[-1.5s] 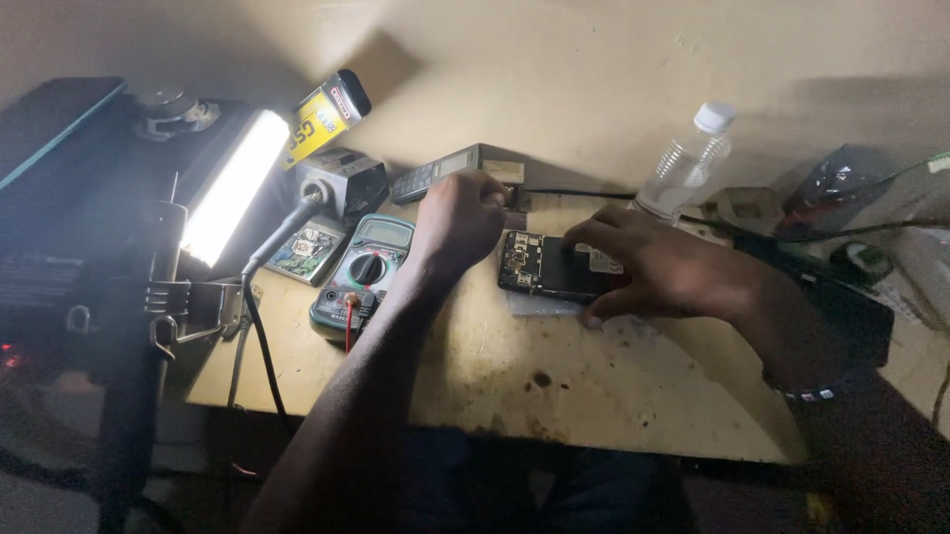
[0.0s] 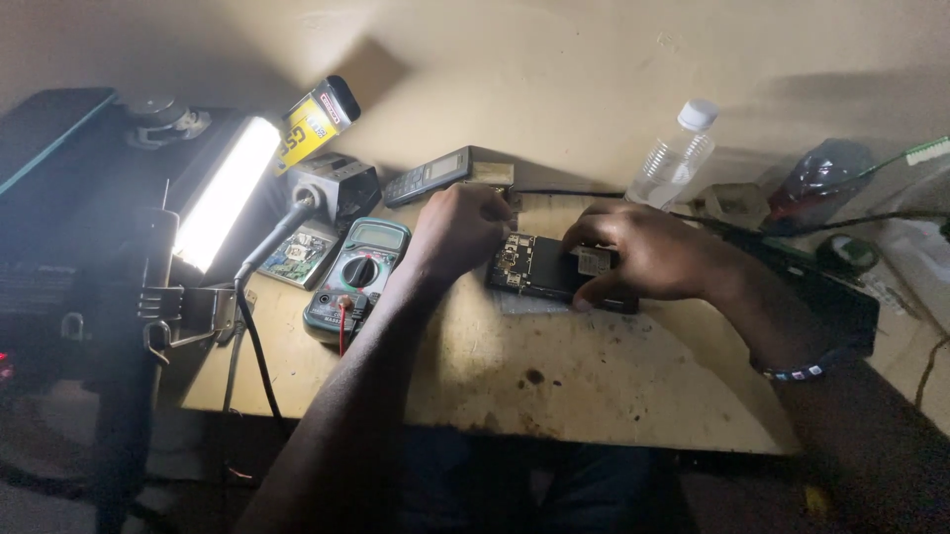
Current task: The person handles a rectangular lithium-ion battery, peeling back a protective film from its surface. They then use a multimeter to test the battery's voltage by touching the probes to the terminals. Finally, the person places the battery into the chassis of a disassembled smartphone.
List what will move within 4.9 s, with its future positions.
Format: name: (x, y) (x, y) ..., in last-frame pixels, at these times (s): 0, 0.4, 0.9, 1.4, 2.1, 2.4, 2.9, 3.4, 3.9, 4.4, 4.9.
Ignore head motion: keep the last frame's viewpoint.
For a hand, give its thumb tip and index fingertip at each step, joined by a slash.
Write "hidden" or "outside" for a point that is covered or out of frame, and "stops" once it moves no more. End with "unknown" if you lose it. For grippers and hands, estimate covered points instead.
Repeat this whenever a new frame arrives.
black smartphone with open back: (563, 273) (561, 273) (562, 273) (561, 276) (562, 276) (559, 276) (561, 277) (559, 276) (559, 276) (555, 254) (568, 196)
left hand: (508, 231)/(515, 217) (508, 230)/(516, 218) (508, 231)/(516, 217) (511, 231)/(517, 217) (511, 231)/(516, 216) (509, 232)/(516, 219) (511, 234)/(518, 218) (511, 232)/(518, 217) (510, 232)/(521, 219) (502, 190)/(506, 194) (588, 200)/(587, 194)
right hand: (573, 313)/(569, 252) (577, 313)/(565, 250) (583, 312)/(566, 251) (577, 310)/(564, 253) (572, 302)/(564, 254) (577, 303)/(563, 258) (572, 301)/(568, 269) (566, 294)/(566, 269) (560, 305)/(562, 279) (553, 306)/(562, 248) (557, 223)/(596, 201)

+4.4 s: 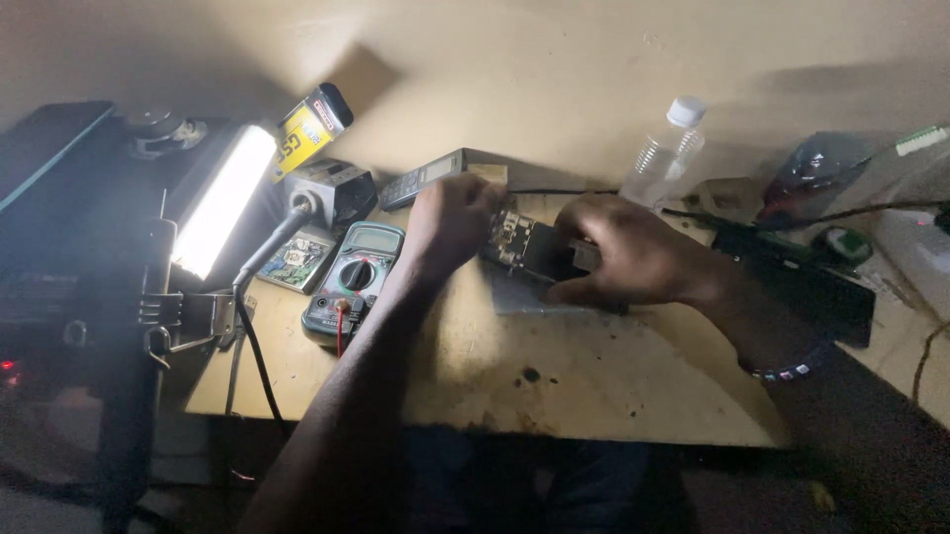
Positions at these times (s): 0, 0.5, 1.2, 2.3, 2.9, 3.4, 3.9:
black smartphone with open back: (549, 254) (560, 196) (560, 202) (557, 206) (549, 212) (548, 204) (548, 195)
left hand: (495, 191)/(500, 195) (579, 199)/(579, 193) (567, 206)/(567, 202) (560, 210)/(566, 206) (554, 211)/(557, 216) (554, 206)/(551, 221) (545, 201)/(544, 200)
right hand: (548, 305)/(556, 247) (551, 222)/(588, 200) (548, 233)/(544, 176) (583, 210)/(548, 172) (572, 212)/(527, 184) (567, 216)/(526, 177) (599, 174)/(608, 128)

